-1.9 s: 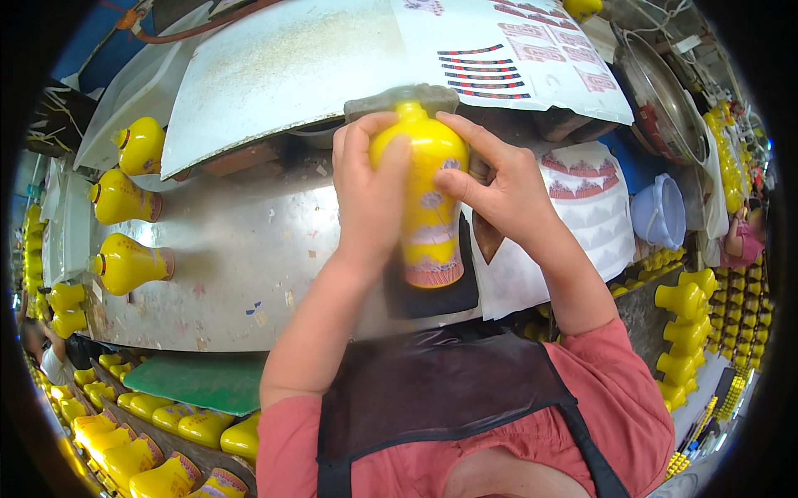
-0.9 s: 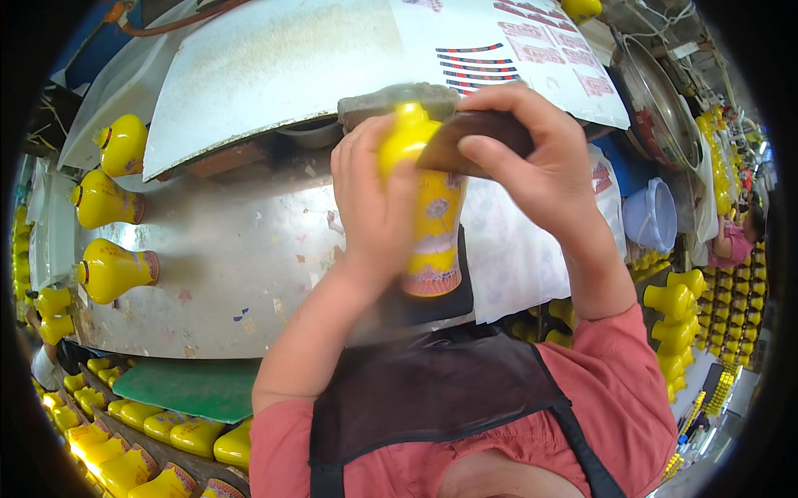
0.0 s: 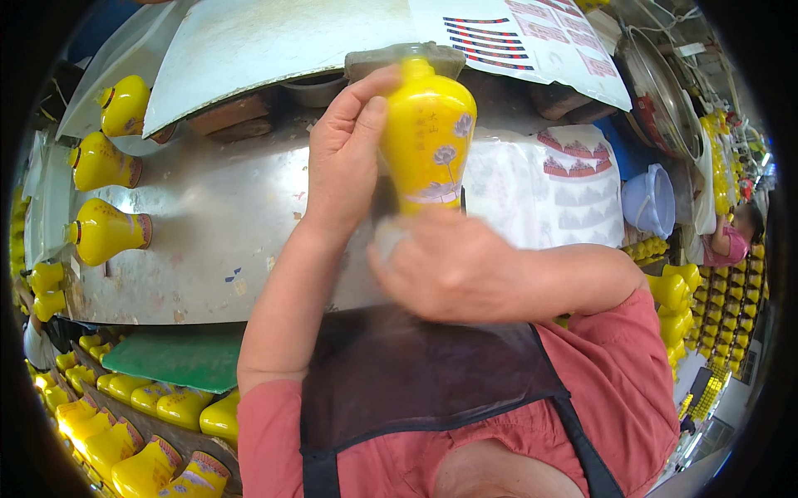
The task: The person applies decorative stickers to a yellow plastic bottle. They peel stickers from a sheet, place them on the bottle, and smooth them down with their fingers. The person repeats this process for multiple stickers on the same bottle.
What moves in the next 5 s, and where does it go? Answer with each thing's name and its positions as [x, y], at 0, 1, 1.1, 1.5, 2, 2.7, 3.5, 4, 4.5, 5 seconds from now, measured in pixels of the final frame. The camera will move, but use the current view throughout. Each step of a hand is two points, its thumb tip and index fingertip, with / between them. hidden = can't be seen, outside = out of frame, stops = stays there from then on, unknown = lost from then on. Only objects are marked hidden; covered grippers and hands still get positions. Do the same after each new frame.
yellow vase-shaped bottle: [425, 147] [411, 152] [410, 153] [416, 155] [421, 156] [417, 154] [411, 155] [417, 150] [426, 145] [416, 141]
brown flat scraper: hidden [464, 177] [479, 139] [481, 101] [438, 72] [474, 102] [491, 140] [492, 246] [488, 253] [472, 258]
floral decal sticker: [443, 156] [400, 154] [398, 154] [415, 156] [429, 158] [420, 161] [406, 164] [415, 151] [423, 144] [404, 132]
small grey wiping cloth: [390, 242] hidden hidden hidden hidden hidden hidden [466, 205] [471, 211] [462, 217]
left hand: [383, 98]/[396, 72] [362, 98]/[368, 80] [364, 97]/[367, 80] [368, 104]/[371, 80] [420, 134]/[368, 82] [383, 100]/[384, 79] [336, 118]/[349, 98] [432, 246]/[374, 144] [443, 224]/[386, 139] [435, 217]/[377, 129]
right hand: [410, 265]/[412, 255] [464, 183]/[468, 169] [475, 156]/[486, 140] [468, 119]/[487, 89] [448, 62]/[446, 42] [480, 95]/[488, 75] [504, 126]/[499, 115] [478, 191]/[455, 159] [482, 203]/[463, 158] [468, 211]/[449, 166]

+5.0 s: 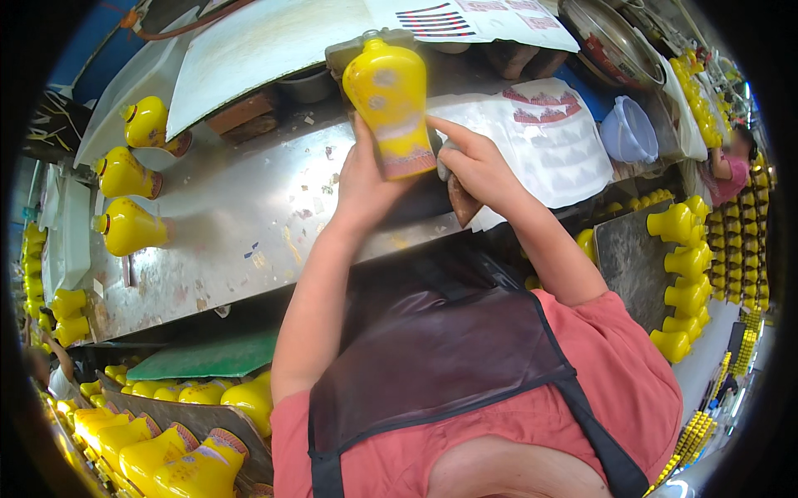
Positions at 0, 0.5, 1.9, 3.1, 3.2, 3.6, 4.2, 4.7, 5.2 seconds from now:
brown flat scraper: [463, 199] [456, 203] [465, 218] [466, 198] [466, 198] [466, 191] [471, 199] stops
floral decal sticker: [382, 103] [378, 100] [376, 109] [386, 111] [386, 112] [385, 113] [418, 126] [425, 136] [426, 136]
small grey wiping cloth: [445, 164] [441, 166] [446, 174] [445, 149] [444, 149] [446, 139] [448, 157] stops
left hand: [423, 170]/[360, 107] [423, 164]/[357, 105] [424, 174]/[360, 109] [426, 175]/[353, 110] [426, 176]/[353, 111] [421, 178]/[347, 115] [427, 170]/[380, 115] [424, 176]/[360, 119] [423, 177]/[371, 122]
right hand: [447, 155]/[426, 125] [439, 154]/[423, 118] [449, 166]/[428, 125] [428, 152]/[421, 139] [427, 151]/[421, 137] [431, 143]/[426, 124] [445, 150]/[426, 123] stops

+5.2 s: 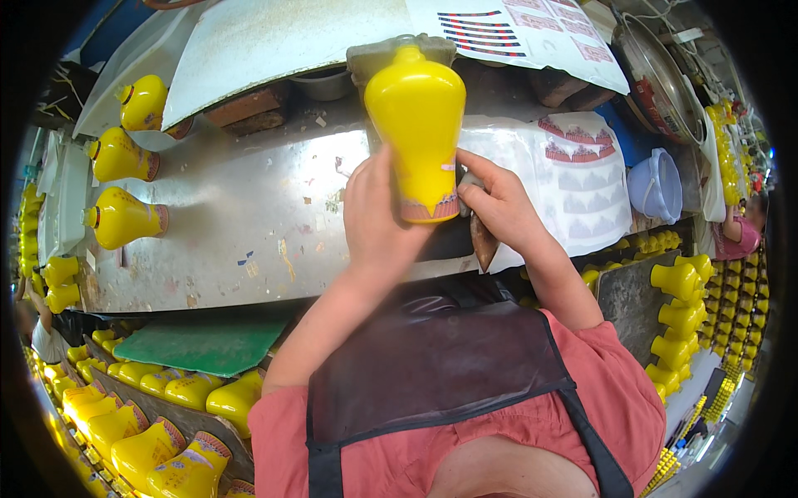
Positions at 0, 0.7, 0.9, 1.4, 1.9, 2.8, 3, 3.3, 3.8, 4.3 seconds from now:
brown flat scraper: [484, 240] [482, 230] [481, 231] [483, 223] [477, 219] [483, 218] [482, 222] [481, 224] [476, 226] [467, 225]
small grey wiping cloth: [468, 190] [473, 173] [473, 174] [481, 164] [469, 163] [467, 159] [468, 159] [467, 161] [463, 160] [461, 158]
left hand: [438, 209]/[390, 144] [346, 102]/[389, 81] [346, 102]/[391, 82] [322, 114]/[369, 93] [406, 140]/[362, 95] [391, 137]/[354, 93] [385, 142]/[355, 91] [404, 150]/[349, 96] [415, 166]/[350, 99] [410, 151]/[347, 104]
right hand: [468, 189]/[447, 151] [469, 171]/[463, 118] [465, 175]/[462, 118] [467, 168]/[471, 116] [448, 165]/[455, 118] [453, 159]/[452, 121] [454, 161]/[452, 122] [453, 165]/[452, 124] [443, 169]/[447, 125] [437, 159]/[450, 116]

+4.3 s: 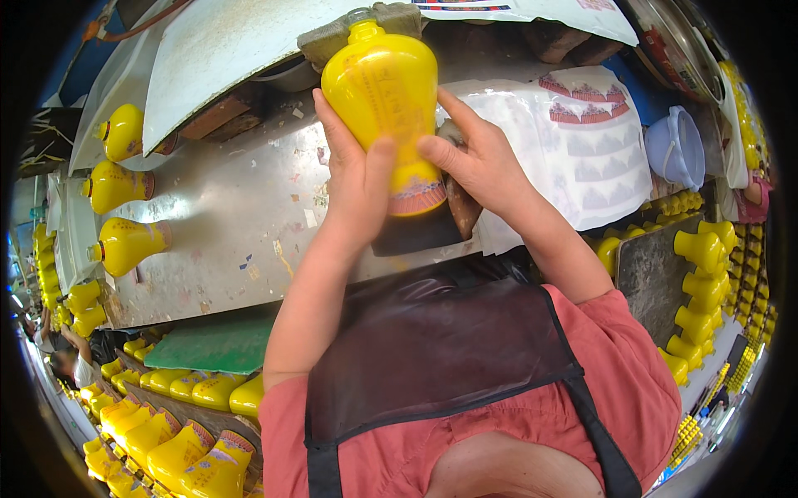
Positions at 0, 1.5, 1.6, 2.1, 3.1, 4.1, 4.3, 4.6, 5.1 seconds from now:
brown flat scraper: [463, 208] [459, 205] [459, 205] [461, 207] [456, 214] [464, 202] [465, 202] [460, 177] [478, 139]
small grey wiping cloth: [449, 134] hidden hidden hidden hidden [448, 131] [448, 130] [447, 107] hidden
left hand: [388, 136]/[316, 93] [370, 115]/[320, 80] [373, 117]/[319, 83] [393, 122]/[309, 77] [388, 148]/[317, 85] [381, 87]/[337, 53] [368, 66]/[350, 53] [339, 54]/[351, 51] [340, 58]/[356, 51]
right hand: [418, 141]/[433, 87] [416, 129]/[427, 84] [416, 129]/[427, 85] [420, 132]/[426, 85] [398, 158]/[427, 89] [412, 152]/[436, 81] [411, 150]/[435, 78] [413, 132]/[415, 61] [418, 66]/[402, 39]

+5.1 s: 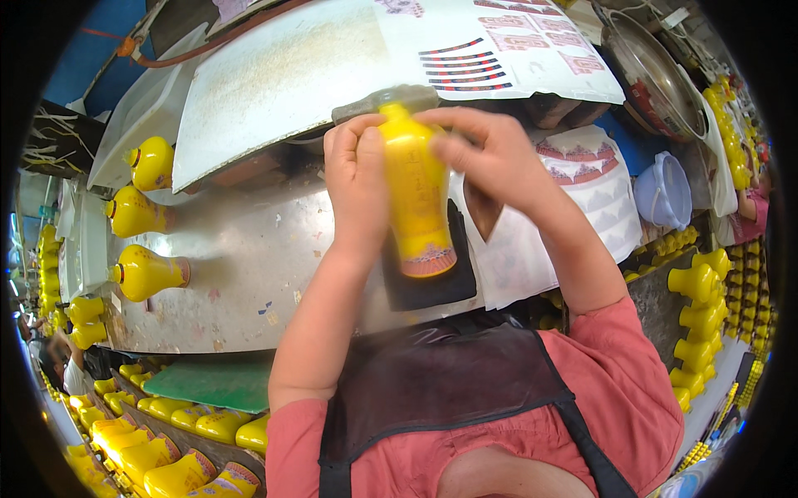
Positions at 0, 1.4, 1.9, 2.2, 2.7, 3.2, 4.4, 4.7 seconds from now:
brown flat scraper: [483, 209] [471, 237] [495, 238] [478, 191] [475, 183] [475, 191] [477, 221] [514, 251]
floral decal sticker: hidden [432, 212] [417, 185] [424, 183] [423, 182] [417, 193] [424, 203] [431, 214]
left hand: [368, 132]/[380, 124] [352, 148]/[361, 121] [370, 162]/[353, 134] [415, 184]/[349, 141] [421, 195]/[354, 138] [376, 180]/[366, 137] [407, 176]/[389, 165] [419, 202]/[413, 201]
right hand: [435, 146]/[421, 118] [463, 193]/[433, 153] [470, 178]/[454, 154] [437, 127]/[431, 117] [412, 133]/[403, 125] [410, 127]/[400, 118] [415, 172]/[409, 157] [441, 209]/[419, 156]

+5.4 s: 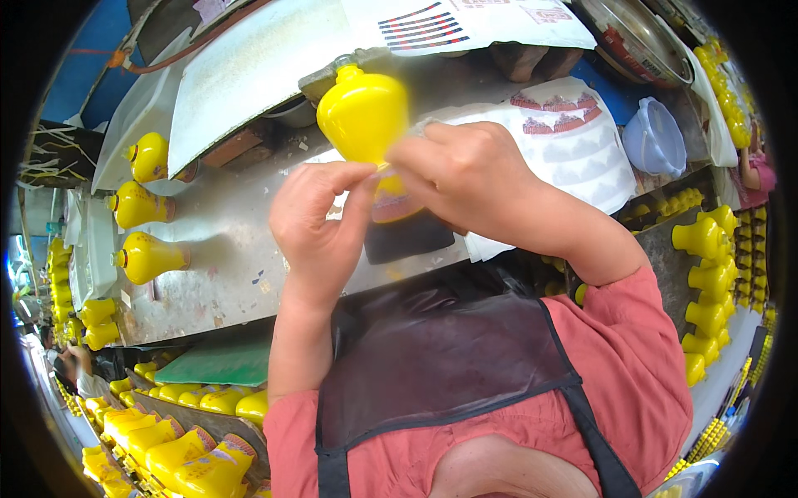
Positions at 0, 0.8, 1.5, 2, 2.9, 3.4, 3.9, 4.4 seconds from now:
brown flat scraper: [458, 228] [579, 141] hidden hidden [441, 144] [424, 142] [466, 144] [454, 214]
floral decal sticker: [389, 189] [511, 110] hidden hidden [382, 137] [380, 138] [377, 138] [370, 142]
left hand: [367, 176]/[364, 170] [360, 148]/[329, 98] [363, 142]/[332, 121] [368, 143]/[335, 113] [378, 163]/[324, 127] [385, 170]/[323, 130] [360, 164]/[312, 119] [368, 159]/[333, 107]
right hand: [406, 179]/[410, 165] [522, 64]/[514, 62] [646, 37]/[648, 42] unknown

